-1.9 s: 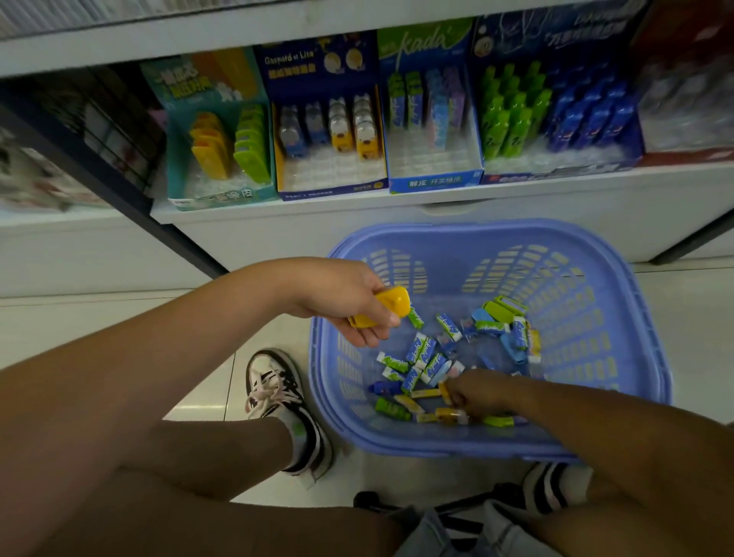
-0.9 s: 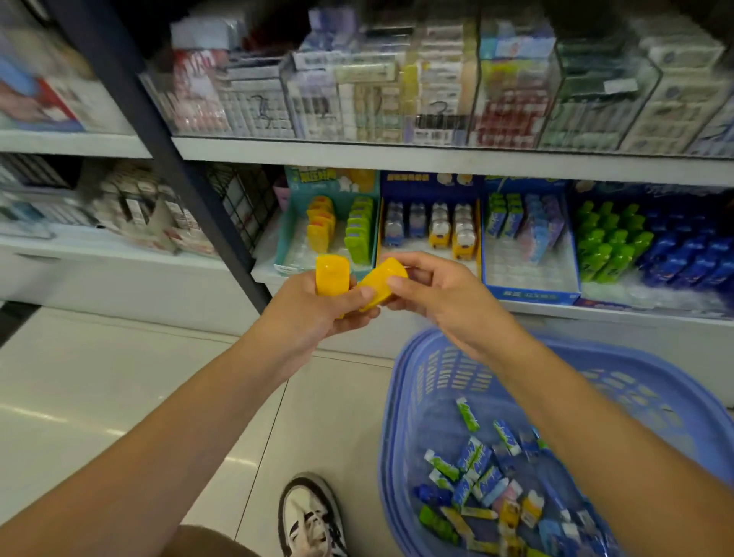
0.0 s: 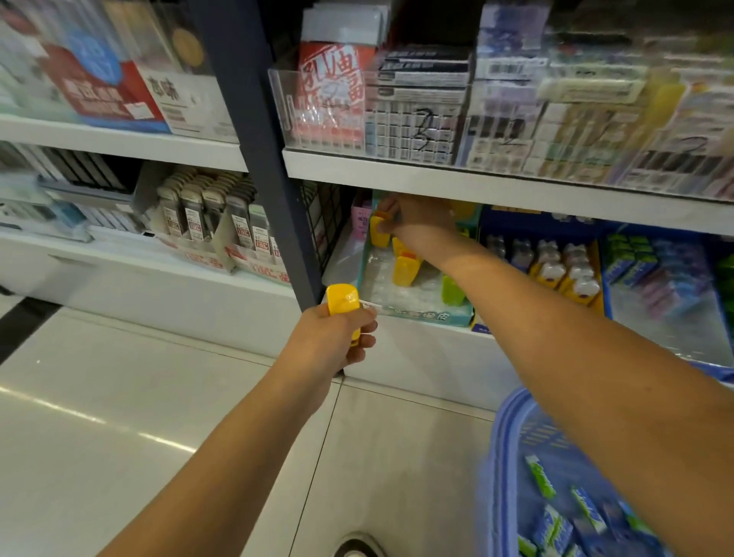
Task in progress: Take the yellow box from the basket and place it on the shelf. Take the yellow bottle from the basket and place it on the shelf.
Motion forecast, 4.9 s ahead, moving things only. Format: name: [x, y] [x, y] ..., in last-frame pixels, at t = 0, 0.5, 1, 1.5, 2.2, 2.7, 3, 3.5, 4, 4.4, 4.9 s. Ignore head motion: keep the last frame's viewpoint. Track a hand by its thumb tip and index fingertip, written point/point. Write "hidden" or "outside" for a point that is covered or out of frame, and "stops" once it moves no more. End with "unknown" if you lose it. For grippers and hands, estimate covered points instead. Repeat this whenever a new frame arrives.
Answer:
yellow box: [344, 303] [348, 303] [367, 295] [375, 288] [385, 267] [404, 278] [400, 280] stops
left hand: [373, 306]/[372, 312] [377, 311]/[371, 310] [389, 300]/[385, 305] [386, 288]/[371, 298] [404, 268]/[397, 280] [399, 323]/[393, 288] [399, 326]/[394, 291] [433, 313]/[423, 307] outside outside outside
right hand: [383, 231]/[379, 221] [391, 207]/[390, 208] [383, 231]/[387, 232] [423, 233]/[435, 226] [388, 258]/[381, 245] [403, 272]/[398, 252] [402, 263]/[401, 252] [452, 299]/[449, 286] outside outside outside

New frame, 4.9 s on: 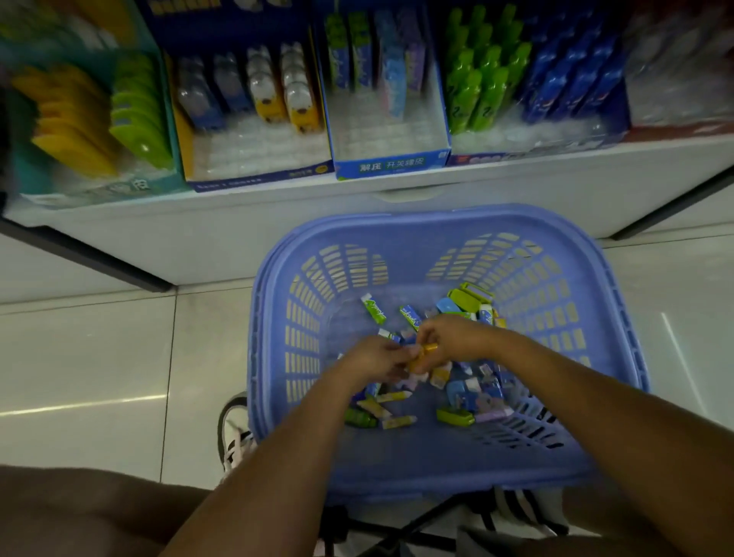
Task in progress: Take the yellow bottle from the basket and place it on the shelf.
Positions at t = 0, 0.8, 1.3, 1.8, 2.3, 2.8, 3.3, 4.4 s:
yellow bottle with white cap: [424, 351] [358, 166] [262, 93] [268, 110] [269, 115] stops
yellow bottle with white cap: [411, 365] [282, 189] [213, 168] [191, 162] [218, 162] [246, 112] [303, 120] [303, 128]
left hand: [417, 351]/[410, 361] [268, 165]/[284, 176] [206, 166]/[220, 167] [192, 175]/[204, 164] [212, 174]/[222, 159] [244, 128]/[247, 111] [268, 211]/[259, 154] [387, 405]/[382, 398]
right hand: [412, 370]/[418, 352] [361, 184]/[358, 165] [251, 75]/[248, 57] [261, 98]/[260, 84] [259, 94]/[263, 86] [262, 95]/[252, 70] [303, 110]/[297, 100] [441, 366]/[439, 362]

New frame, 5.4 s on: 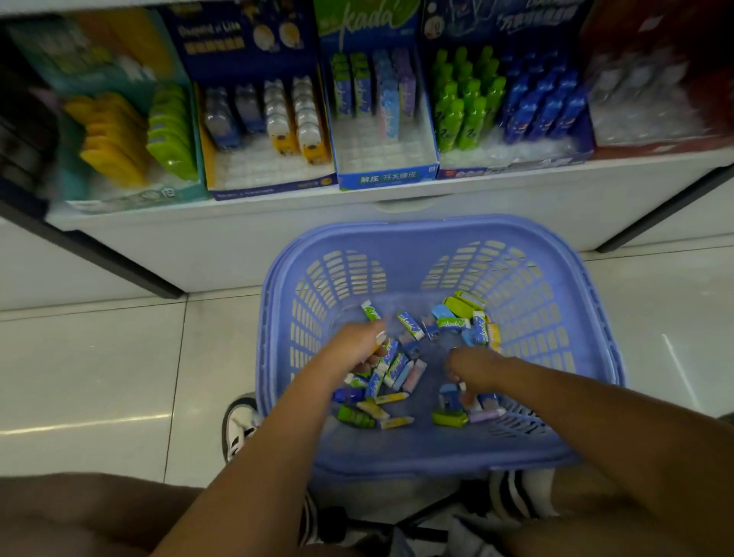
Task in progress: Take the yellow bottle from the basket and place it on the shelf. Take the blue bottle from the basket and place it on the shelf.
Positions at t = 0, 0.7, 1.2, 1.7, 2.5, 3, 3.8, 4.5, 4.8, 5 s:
yellow bottle with white cap: [380, 340] [270, 223] [228, 211] [238, 182] [280, 143] [284, 152] stops
blue bottle with clear cap: [454, 377] [308, 161] [249, 123] stops
blue bottle with clear cap: hidden [420, 327] [420, 327] [420, 327] [420, 327] [420, 327] [430, 326] [423, 281] [360, 192] [280, 118]
blue bottle with clear cap: hidden [401, 346] [401, 346] [401, 346] [401, 346] [401, 346] [398, 310] [395, 275] [288, 201] [203, 181]
left hand: [385, 320]/[389, 342] [267, 207]/[289, 219] [224, 205]/[235, 190] [243, 180]/[231, 165] [290, 206]/[266, 168] [288, 194]/[294, 180] [413, 343]/[404, 325] [413, 278]/[407, 275] [301, 196]/[303, 194] [219, 177]/[198, 193]
right hand: [464, 400]/[467, 385] [323, 156]/[330, 136] [250, 115]/[248, 98] [220, 169]/[219, 159] [269, 128]/[270, 115] [284, 153]/[286, 123] [437, 325]/[426, 313] [421, 277]/[421, 264] [371, 188]/[367, 170] [298, 112]/[299, 88]

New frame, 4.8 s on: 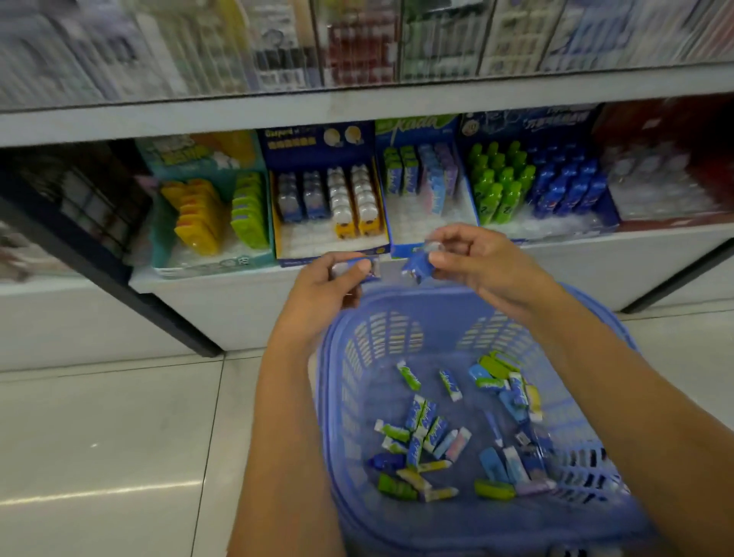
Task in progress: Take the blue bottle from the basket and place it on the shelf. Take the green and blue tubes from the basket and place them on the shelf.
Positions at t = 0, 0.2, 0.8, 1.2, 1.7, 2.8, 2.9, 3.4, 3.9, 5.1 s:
blue bottle with clear cap: [421, 262] [358, 203] [310, 209] [316, 215] stops
blue bottle with clear cap: [354, 269] [285, 252] [273, 252] [283, 245] [292, 210] [290, 218] stops
green and blue tube: [450, 385] [450, 385] [450, 385] [450, 385] [450, 385] [450, 385] [450, 385] [446, 379] [460, 297] hidden
green and blue tube: [415, 412] [415, 412] [415, 412] [415, 412] [415, 412] [415, 412] [417, 407] [427, 379] [438, 347] [402, 217]
left hand: [366, 265]/[368, 263] [297, 249]/[281, 263] [283, 253]/[285, 254] [290, 256]/[289, 243] [289, 235]/[280, 221] [409, 343]/[409, 361] [417, 383]/[412, 394] [422, 408]/[412, 410] [446, 352]/[440, 355] [405, 230]/[406, 221]
right hand: [430, 258]/[427, 243] [372, 197]/[376, 180] [313, 210]/[308, 192] [317, 210]/[317, 194] [290, 206]/[287, 190] [445, 353]/[446, 346] [456, 369]/[454, 355] [444, 382]/[456, 366] [463, 291]/[450, 284] [397, 196]/[395, 192]

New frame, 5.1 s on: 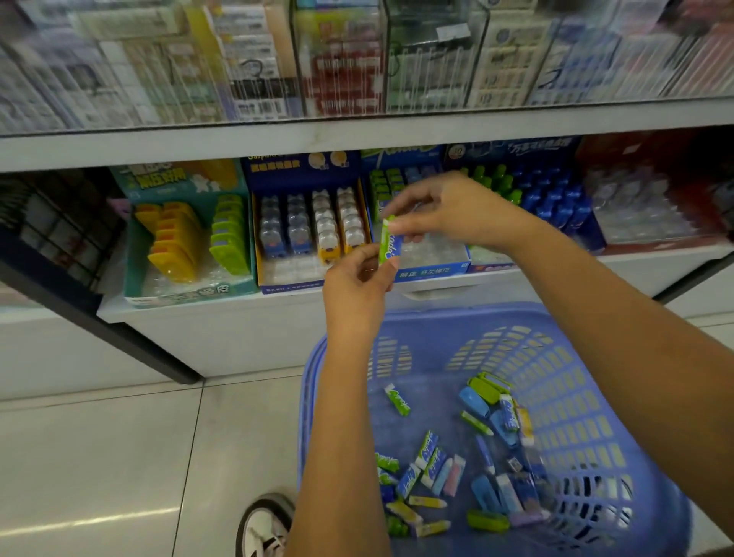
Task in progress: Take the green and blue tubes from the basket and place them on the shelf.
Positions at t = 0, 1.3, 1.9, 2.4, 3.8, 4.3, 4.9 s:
green and blue tube: [389, 241] [393, 208] [393, 208] [393, 208] hidden hidden hidden
green and blue tube: [434, 466] [434, 466] [435, 449] [451, 427] [403, 216] stops
green and blue tube: [427, 449] [427, 449] [426, 444] [442, 406] [388, 247] [395, 195] [386, 216]
left hand: [393, 257]/[393, 247] [407, 394]/[405, 403] [431, 456]/[419, 444] [436, 420]/[432, 420] [387, 262]/[386, 251] [434, 292]/[404, 250] [429, 291]/[406, 251]
right hand: [384, 223]/[381, 219] [434, 374]/[430, 364] [440, 445]/[439, 446] [454, 412]/[454, 412] [387, 201]/[401, 189] [396, 189]/[401, 174] [385, 211]/[389, 200]

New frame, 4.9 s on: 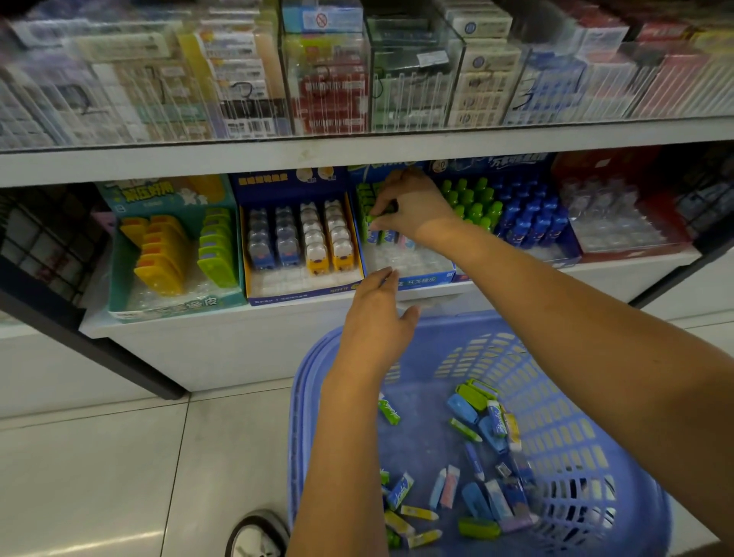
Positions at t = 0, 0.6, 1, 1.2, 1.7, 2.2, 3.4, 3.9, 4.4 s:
green and blue tube: [388, 410] [388, 410] [388, 410] [388, 410] [387, 407] [439, 312] [392, 235] hidden hidden
green and blue tube: [399, 490] [399, 490] [409, 483] [414, 493] [384, 433] [401, 351] [375, 272] [385, 245] [374, 234]
left hand: [416, 300]/[393, 262] [403, 449]/[397, 444] [402, 482]/[394, 473] [412, 481]/[390, 474] [387, 433]/[375, 435] [400, 347]/[405, 350] [383, 282]/[373, 272] [376, 270]/[372, 248] [389, 290]/[377, 261]
right hand: [372, 223]/[375, 212] [460, 433]/[459, 420] [427, 462]/[416, 453] [418, 437]/[405, 429] [397, 405]/[399, 395] [445, 313]/[449, 305] [399, 225]/[396, 214] [387, 237]/[388, 223] [378, 230]/[382, 221]

